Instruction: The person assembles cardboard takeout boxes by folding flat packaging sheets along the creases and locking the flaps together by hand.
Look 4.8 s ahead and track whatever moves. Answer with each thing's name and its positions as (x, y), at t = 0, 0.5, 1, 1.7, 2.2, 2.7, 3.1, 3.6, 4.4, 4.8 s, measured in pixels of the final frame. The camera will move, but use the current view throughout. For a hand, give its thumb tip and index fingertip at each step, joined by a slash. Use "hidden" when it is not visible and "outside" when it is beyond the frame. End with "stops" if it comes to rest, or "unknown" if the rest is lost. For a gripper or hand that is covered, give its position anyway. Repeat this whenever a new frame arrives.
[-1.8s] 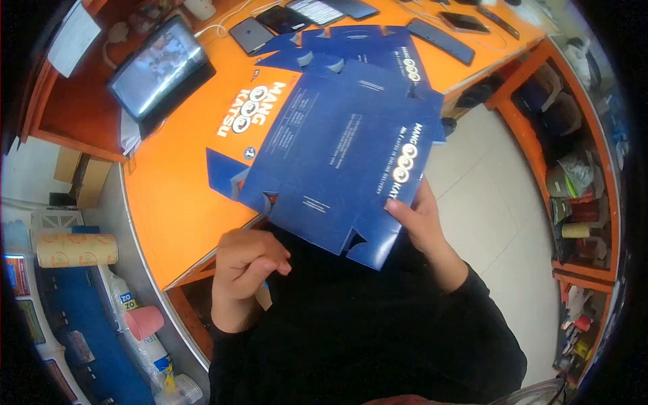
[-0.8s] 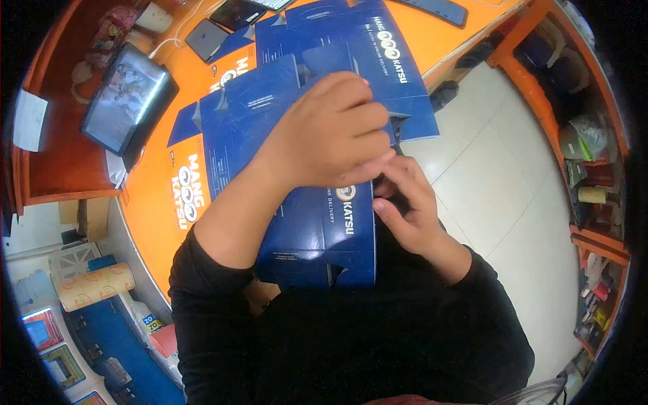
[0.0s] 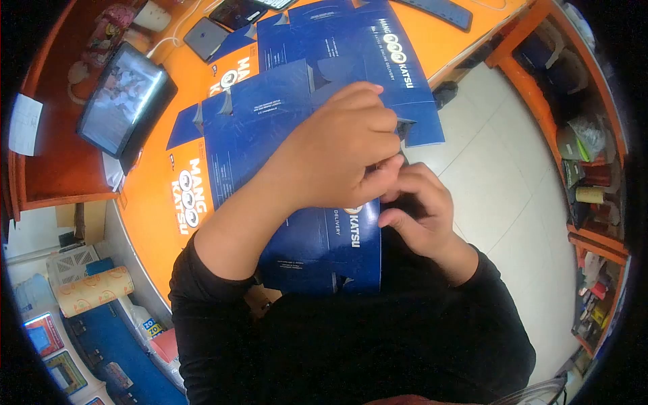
stack of flat blue-and-orange box sheets: (281, 174) (277, 172) (275, 172) (282, 185) (283, 188) (284, 186) (283, 185) (285, 182) (271, 185) (222, 223)
left hand: (391, 160)/(376, 156) (372, 169)/(366, 159) (380, 176)/(374, 166) (401, 167)/(382, 163) (401, 165)/(384, 161) (400, 165)/(384, 161) (398, 167)/(382, 161) (396, 184)/(379, 175) (394, 187)/(383, 175) (292, 201)/(284, 163)
right hand: (377, 216)/(379, 183) (370, 227)/(370, 175) (375, 242)/(377, 194) (372, 231)/(387, 208) (381, 210)/(386, 199) (373, 226)/(388, 206) (365, 235)/(390, 227) (382, 191)/(375, 184) (391, 189)/(388, 186) (432, 169)/(431, 162)

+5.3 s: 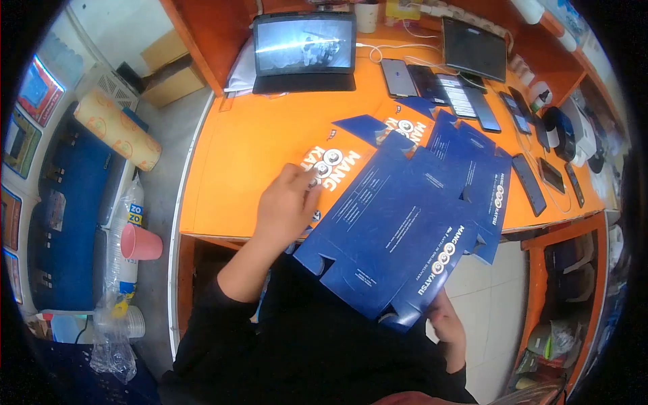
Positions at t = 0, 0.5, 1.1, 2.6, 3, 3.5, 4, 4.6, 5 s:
stack of flat blue-and-orange box sheets: (383, 215) (408, 206) (413, 218) (404, 214) (400, 214) (404, 212) (412, 213) (406, 211) (403, 213)
left hand: (320, 187)/(313, 176) (305, 254)/(313, 271) (343, 268)/(364, 268) (334, 257)/(328, 231) (345, 253)/(333, 244) (346, 250)/(333, 243) (340, 254)/(335, 250) (339, 257)/(334, 245) (343, 259)/(333, 250)
right hand: (435, 309)/(426, 270) (508, 250)/(512, 229) (404, 381)/(395, 363) (366, 261)/(352, 247) (330, 208)/(315, 190) (330, 207)/(315, 188) unknown

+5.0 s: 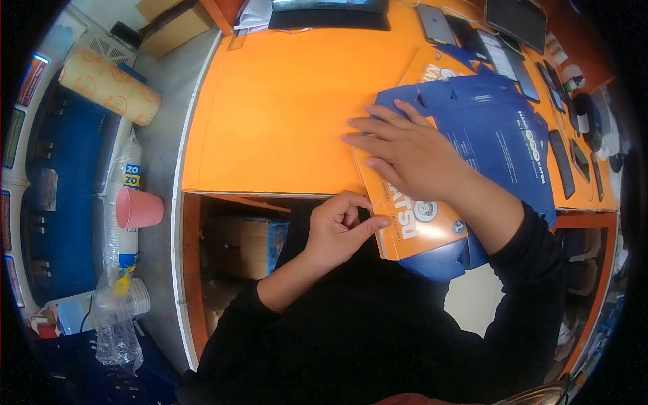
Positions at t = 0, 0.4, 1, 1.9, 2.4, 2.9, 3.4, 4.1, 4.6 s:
stack of flat blue-and-orange box sheets: (458, 172) (458, 172) (459, 173) (463, 189) (481, 147) (477, 145) (475, 145) (487, 156) (487, 156)
left hand: (382, 221)/(371, 210) (385, 223)/(372, 219) (364, 217)/(362, 213) (352, 205)/(360, 210) (335, 219)/(341, 223) unknown
right hand: (371, 160)/(353, 137) (371, 160)/(353, 138) (372, 159)/(352, 132) (411, 256)/(401, 218) (538, 247)/(552, 194) unknown

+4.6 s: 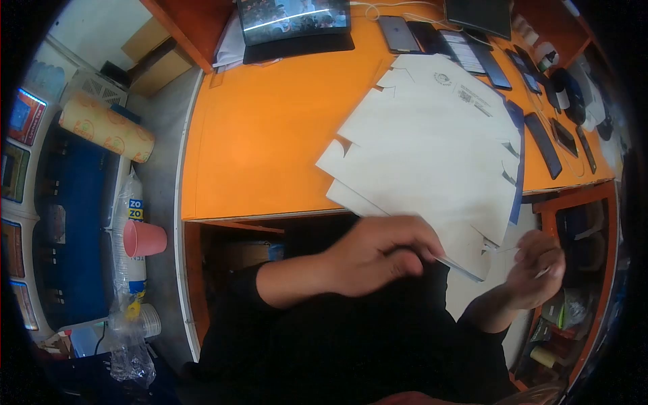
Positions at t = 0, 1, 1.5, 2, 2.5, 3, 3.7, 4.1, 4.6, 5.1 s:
stack of flat blue-and-orange box sheets: (430, 157) (433, 161) (429, 157) (429, 159) (431, 159) (477, 83) (492, 101) (554, 92) (568, 112) (516, 62)
left hand: (416, 267)/(434, 249) (370, 118)/(365, 124) (370, 121)/(361, 127) (367, 118)/(363, 124) (367, 111)/(360, 121) (371, 57)/(363, 32) (368, 86)/(417, 81) (490, 146)/(436, 73) (504, 217)/(482, 73) (506, 109)/(458, 66)
right hand: (554, 267)/(536, 263) (516, 196)/(518, 194) (523, 198)/(517, 200) (522, 198)/(525, 190) (516, 188)/(513, 179) (562, 182)/(572, 157) (548, 179)/(557, 162) (542, 240)/(556, 218) (562, 246)/(565, 198) (564, 151)/(542, 127)

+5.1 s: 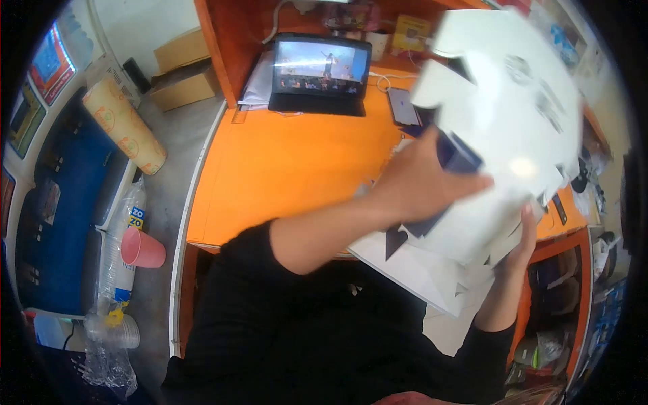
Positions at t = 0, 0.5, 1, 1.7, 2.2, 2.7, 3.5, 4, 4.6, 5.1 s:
stack of flat blue-and-orange box sheets: (496, 147) (416, 213) (420, 217) (453, 201) stops
single blue-and-orange takeout box: hidden hidden hidden hidden hidden (465, 206) (376, 187) (303, 212) (310, 222) (255, 240)
left hand: (483, 185)/(455, 151) (378, 176)/(361, 188) (392, 199)/(378, 210) (423, 261)/(418, 242) (453, 270)/(440, 245) (407, 277)/(416, 261) (370, 296)/(378, 280) (303, 245)/(305, 246) (296, 275)/(300, 276) (210, 259)/(248, 219)
right hand: (526, 209)/(511, 192) (491, 255)/(478, 274) (483, 268)/(486, 266) (467, 225)/(464, 222) (461, 220)/(456, 216) (471, 216)/(463, 213) (399, 273)/(394, 256) (356, 248)/(363, 238) (372, 215)/(382, 186) (301, 369)/(266, 330)

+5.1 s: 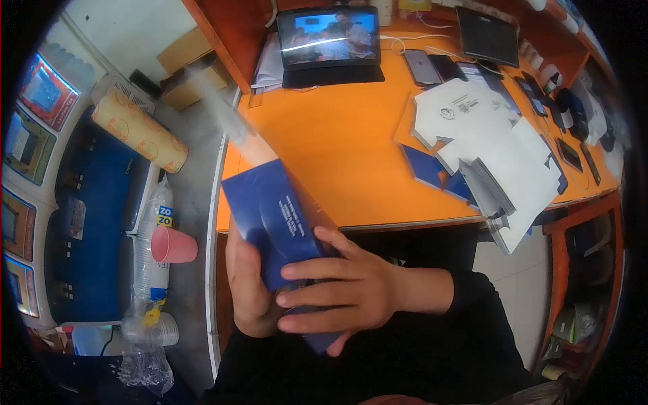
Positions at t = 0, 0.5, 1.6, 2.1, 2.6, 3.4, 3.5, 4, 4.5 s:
single blue-and-orange takeout box: (273, 218) (269, 196) (269, 184) (309, 213) (315, 200) (309, 215) (321, 202) (321, 187) (301, 181)
left hand: (224, 243)/(265, 196) (291, 244)/(300, 207) (322, 224)/(312, 213) (212, 196)/(189, 179) (259, 190)/(255, 183) (270, 205)/(265, 194) (265, 206)/(261, 193) (315, 291)/(252, 197) (275, 261)/(237, 206)
right hand: (333, 356)/(292, 315) (317, 264)/(307, 213) (326, 213)/(346, 169) (357, 192)/(359, 145) (360, 186)/(373, 147) (344, 214)/(362, 163) (359, 194)/(369, 156) (400, 174)/(368, 160) (346, 235)/(361, 150)

